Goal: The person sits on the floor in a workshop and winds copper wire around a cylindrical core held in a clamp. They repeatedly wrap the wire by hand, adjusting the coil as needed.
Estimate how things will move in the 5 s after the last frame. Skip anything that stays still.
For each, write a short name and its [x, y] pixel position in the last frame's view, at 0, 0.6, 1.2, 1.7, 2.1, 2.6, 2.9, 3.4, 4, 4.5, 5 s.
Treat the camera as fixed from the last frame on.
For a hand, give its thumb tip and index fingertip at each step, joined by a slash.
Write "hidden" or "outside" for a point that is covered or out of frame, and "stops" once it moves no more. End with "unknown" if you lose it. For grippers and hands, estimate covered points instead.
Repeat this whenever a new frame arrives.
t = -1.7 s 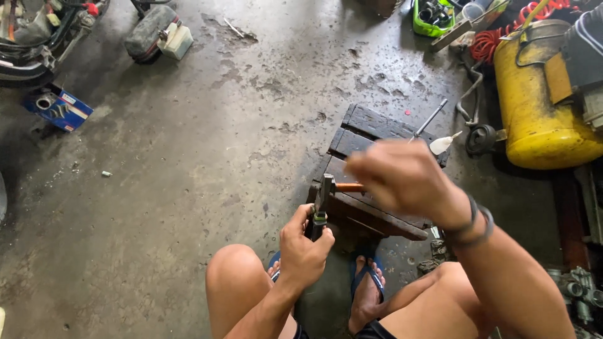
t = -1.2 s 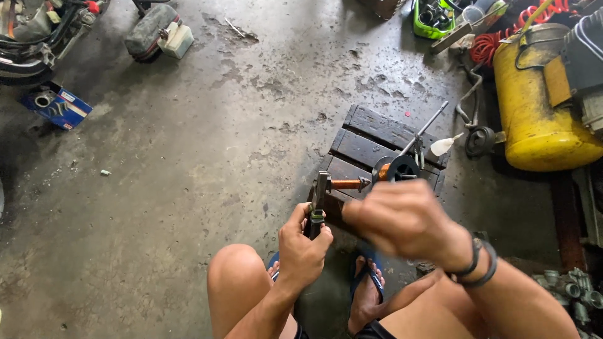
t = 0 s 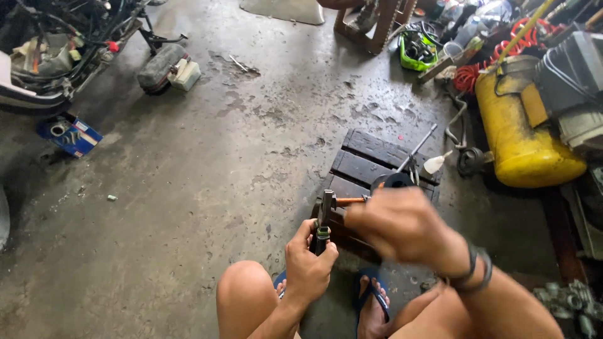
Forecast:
locking pliers clamping a copper-wound core: [324, 219] [321, 223] [326, 221] [319, 217] [326, 220] [327, 219] [318, 213] [326, 219] [329, 222] [318, 208] [323, 203]
thin copper wire strand: [344, 216] [347, 206] [347, 215] [337, 228] [340, 182] [350, 177] [334, 205] [340, 175] [345, 171] [339, 222] [353, 224]
left hand: [330, 243]/[326, 240] [329, 247]/[328, 240] [336, 242]/[333, 237] [329, 240]/[326, 233] [338, 244]/[335, 236] [335, 242]/[333, 236] [330, 238]/[327, 231] [337, 243]/[335, 236] [339, 243]/[337, 237] [330, 231]/[327, 224] [343, 219]/[339, 217]
right hand: [357, 218]/[352, 223] [364, 207]/[355, 209] [362, 224]/[356, 224] [343, 244]/[343, 242] [341, 178]/[344, 181] [360, 173]/[358, 181] [335, 206]/[336, 207] [343, 171]/[345, 173] [348, 165]/[350, 165] [348, 231]/[346, 230] [358, 231]/[356, 229]

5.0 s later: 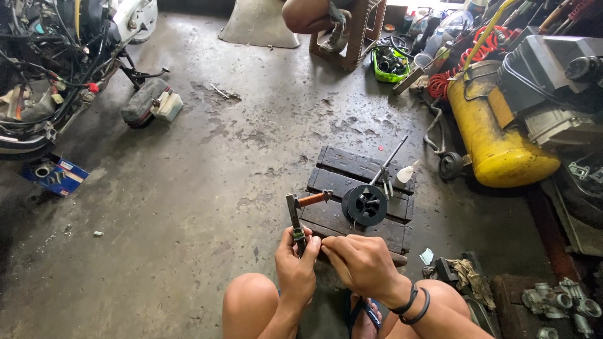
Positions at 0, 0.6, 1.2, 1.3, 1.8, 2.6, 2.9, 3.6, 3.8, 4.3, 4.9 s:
locking pliers clamping a copper-wound core: [295, 223] [286, 223] [287, 225] [286, 225] [279, 224] stops
left hand: [315, 238]/[311, 236] [308, 238]/[306, 231] [309, 240]/[305, 234] [309, 240]/[303, 235] [301, 238]/[297, 235] stops
right hand: [324, 249]/[324, 247] [322, 251]/[320, 251] [319, 257]/[326, 260] [321, 262]/[328, 263] [336, 248]/[330, 225] [337, 234]/[341, 235] [336, 238]/[345, 238] [339, 239]/[344, 240] [341, 238]/[344, 240] [349, 240]/[351, 243] [358, 239]/[359, 244]

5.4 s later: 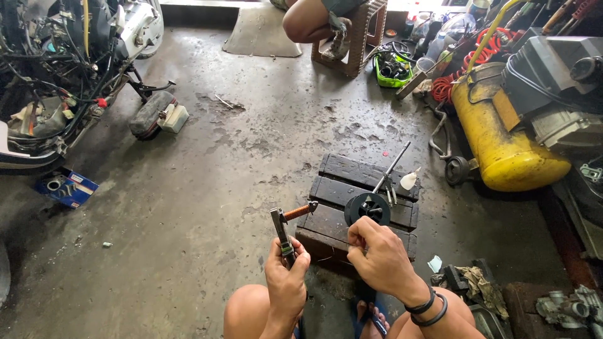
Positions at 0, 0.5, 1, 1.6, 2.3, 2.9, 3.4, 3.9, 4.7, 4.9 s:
locking pliers clamping a copper-wound core: [282, 236] [283, 236] [284, 236] [288, 237] [295, 235] stops
thin copper wire strand: [333, 255] [333, 255] [334, 256] [316, 234] [305, 230] stops
right hand: [357, 248]/[356, 246] [357, 246]/[358, 249] [362, 248]/[361, 250] [316, 237]/[315, 228] [307, 226]/[299, 221] stops

